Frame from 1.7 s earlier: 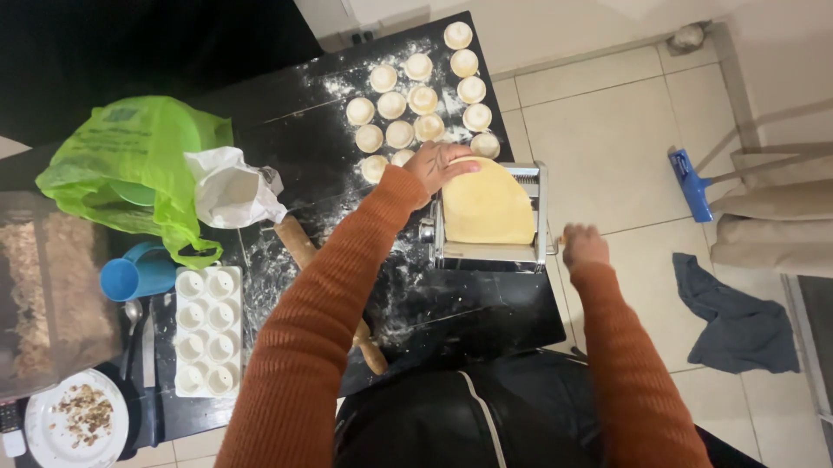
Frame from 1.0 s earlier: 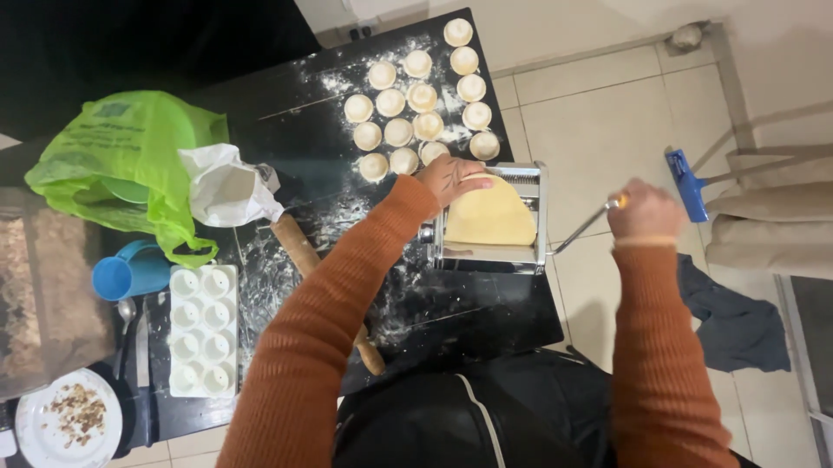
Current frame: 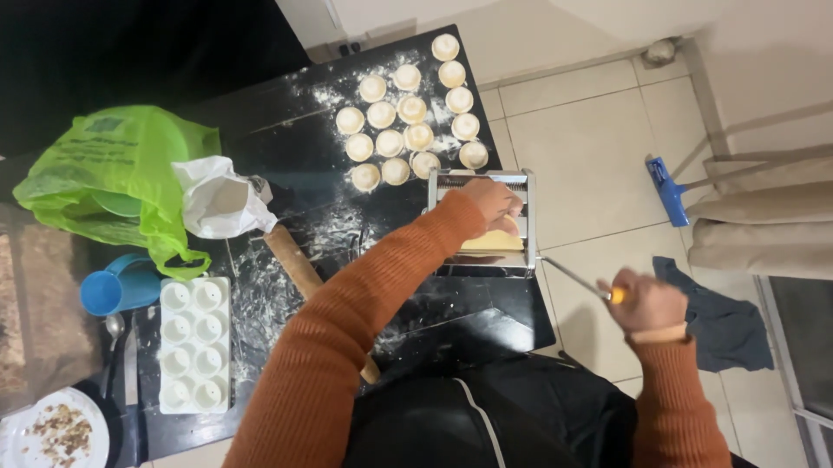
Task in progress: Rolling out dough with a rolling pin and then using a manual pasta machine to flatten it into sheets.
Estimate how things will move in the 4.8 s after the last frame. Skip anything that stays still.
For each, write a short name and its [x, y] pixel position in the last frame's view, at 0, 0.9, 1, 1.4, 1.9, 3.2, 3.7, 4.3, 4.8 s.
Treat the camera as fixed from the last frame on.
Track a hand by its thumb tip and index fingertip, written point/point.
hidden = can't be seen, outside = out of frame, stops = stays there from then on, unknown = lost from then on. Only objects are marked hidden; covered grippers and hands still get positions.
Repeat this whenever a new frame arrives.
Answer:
yellow pasta dough sheet: [495, 241] [491, 251] [505, 240] [492, 234] [480, 237] [470, 241] [470, 241] [468, 274] [467, 276]
left hand: [517, 236]/[509, 214] [521, 253]/[513, 231] [515, 259]/[506, 228] [499, 240]/[493, 224] [455, 242]/[450, 234] [432, 272]/[422, 251] [454, 276]/[423, 249] [444, 269]/[430, 257] [418, 228]/[415, 222]
right hand: [599, 283]/[623, 291] [558, 273]/[558, 268] [558, 287]/[559, 282] [521, 256]/[538, 221] [503, 242]/[506, 235] [632, 179]/[623, 198] [566, 290]/[573, 305] [604, 167]/[603, 181] [577, 235]/[588, 221]

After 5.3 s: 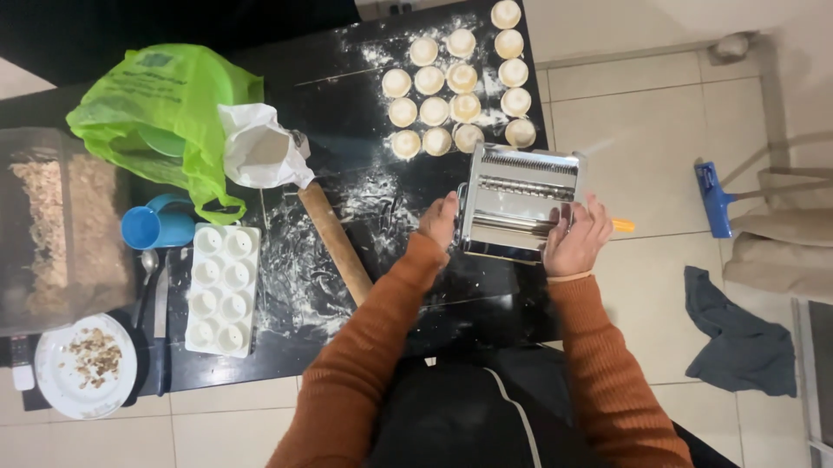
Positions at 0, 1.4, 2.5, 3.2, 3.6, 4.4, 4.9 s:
yellow pasta dough sheet: hidden [500, 260] [498, 253] [501, 258] [497, 256] [484, 252] [475, 262]
left hand: [451, 194]/[454, 208] [443, 247]/[442, 236] [449, 189]/[454, 205] [469, 255]/[460, 246] [470, 251]/[459, 238] [474, 266]/[461, 245] [459, 278]/[453, 244]
right hand: [561, 222]/[573, 203] [542, 264]/[554, 260] [559, 208]/[575, 190] [538, 264]/[550, 261] [520, 258]/[536, 250] [500, 256]/[517, 256] [495, 278]/[495, 271]

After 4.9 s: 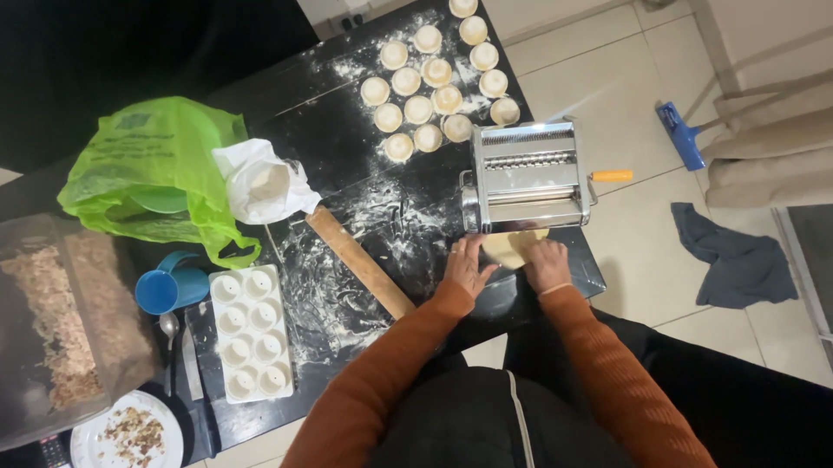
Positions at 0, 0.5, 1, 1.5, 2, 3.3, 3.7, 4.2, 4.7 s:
yellow pasta dough sheet: [510, 247] [541, 265] [588, 256] [609, 201] [586, 139] [586, 139] [590, 140] [586, 146] [576, 145]
steel pasta machine with orange-handled crank: [528, 177] [528, 177] [528, 177] [528, 177] [528, 177] [535, 191] [532, 192] [531, 192] [549, 183]
left hand: [495, 266]/[482, 234] [510, 276]/[531, 246] [560, 257]/[578, 244] [591, 186]/[610, 163] [557, 94]/[560, 75] [568, 110]/[574, 95] [562, 116]/[569, 96] [563, 119]/[572, 103] [557, 120]/[563, 106]
right hand: [526, 258]/[526, 252] [558, 264]/[541, 253] [596, 257]/[591, 230] [567, 246]/[559, 220] [565, 193]/[562, 177] [625, 201]/[629, 177] [614, 192]/[616, 166] [612, 254]/[618, 249] [679, 209]/[686, 214]

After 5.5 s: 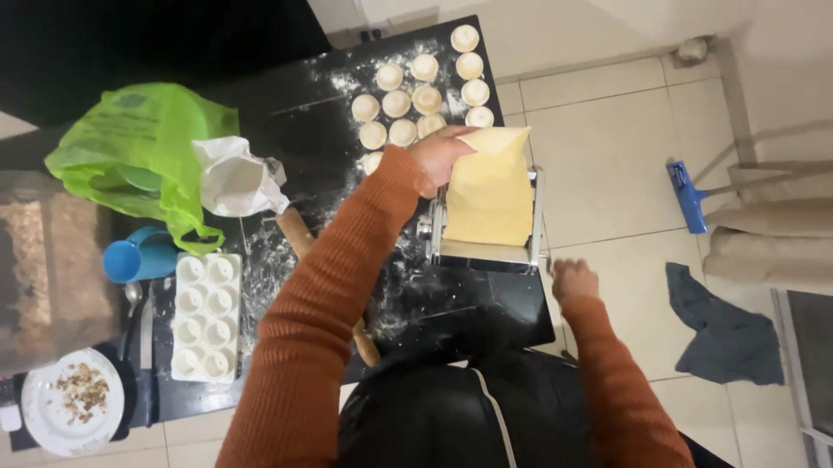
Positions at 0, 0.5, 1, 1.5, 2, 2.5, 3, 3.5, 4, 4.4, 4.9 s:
yellow pasta dough sheet: [491, 189] [489, 193] [485, 193] [484, 196] [487, 197] [472, 194] [472, 199] [472, 197] [474, 196] [476, 197] [472, 210]
steel pasta machine with orange-handled crank: [487, 217] [477, 209] [480, 206] [483, 214] [474, 207] [481, 193] [472, 159] [470, 194] [471, 182] [467, 154] [459, 188]
left hand: [480, 146]/[492, 136] [479, 151]/[490, 141] [470, 151]/[479, 143] [470, 154]/[482, 149] [478, 157]/[483, 146] [488, 141]/[481, 133] [492, 137]/[486, 142] [489, 137]/[489, 146] [490, 137]/[490, 147] [487, 138]/[487, 146] [489, 158]/[474, 157]
right hand: [559, 277]/[557, 272] [602, 296]/[611, 299] [589, 193]/[590, 196] [573, 324]/[567, 319] [613, 288]/[624, 290] [593, 265]/[595, 261] [601, 213]/[603, 210] [546, 251]/[551, 247] [585, 319]/[582, 313] [600, 265]/[609, 259] [567, 204]/[572, 203]

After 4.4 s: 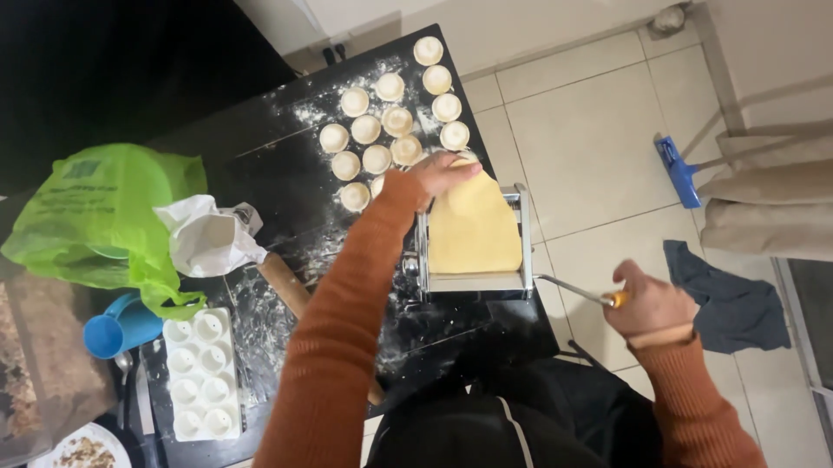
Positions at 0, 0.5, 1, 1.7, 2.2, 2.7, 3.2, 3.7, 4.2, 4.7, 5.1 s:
yellow pasta dough sheet: [472, 224] [468, 240] [465, 244] [462, 236] [461, 243] [459, 244] [462, 249] [462, 257] stops
left hand: [479, 166]/[478, 169] [483, 187]/[466, 184] [478, 185]/[459, 188] [476, 194]/[460, 187] [480, 199]/[469, 196] [477, 186]/[465, 197] [476, 197]/[475, 193] [476, 189]/[480, 192] [487, 182]/[491, 196] [487, 201]/[483, 194] [487, 199]/[481, 197]
right hand: [611, 288]/[620, 283] [566, 216]/[571, 213] [571, 351]/[568, 344] [573, 204]/[582, 202] [550, 314]/[550, 311] [601, 293]/[605, 290] [552, 214]/[559, 213] [561, 334]/[558, 331] [606, 271]/[614, 267] [546, 237]/[551, 232] [573, 352]/[564, 340]

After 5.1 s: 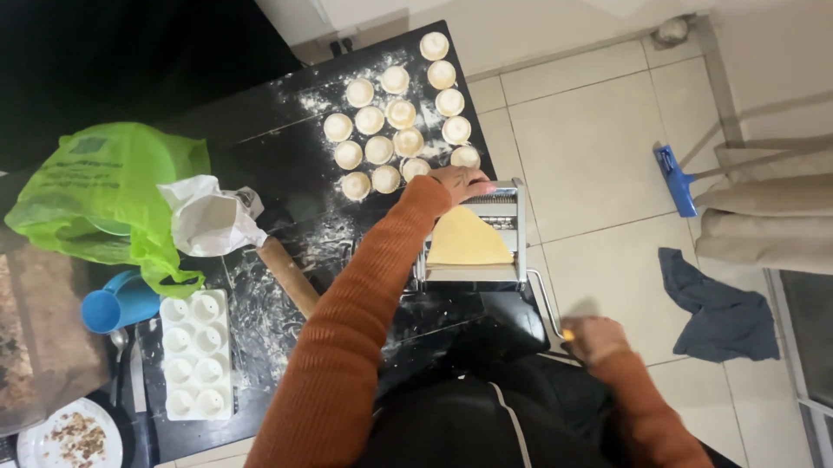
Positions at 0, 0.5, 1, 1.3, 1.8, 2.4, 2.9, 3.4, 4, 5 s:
yellow pasta dough sheet: [466, 241] [466, 241] [466, 241] [466, 241] [494, 261] [494, 268] [498, 268] [483, 257] stops
steel pasta machine with orange-handled crank: [472, 235] [473, 235] [476, 236] [475, 236] [461, 232] [455, 232] [462, 233] [468, 234] [462, 231] [469, 230]
left hand: [494, 188]/[488, 186] [494, 188]/[490, 181] [498, 187]/[484, 187] [499, 190]/[487, 187] [491, 264]/[494, 240] [508, 256]/[504, 245] [510, 262]/[502, 256] [477, 260]/[470, 247] [496, 246]/[489, 242] [470, 268]/[465, 247]
right hand: [572, 343]/[564, 331] [601, 216]/[603, 213] [551, 267]/[550, 263] [560, 327]/[560, 318] [555, 318]/[558, 317] [556, 321]/[557, 317] [591, 299]/[607, 295] [598, 230]/[614, 219] [575, 196]/[589, 185] [582, 344]/[578, 331]

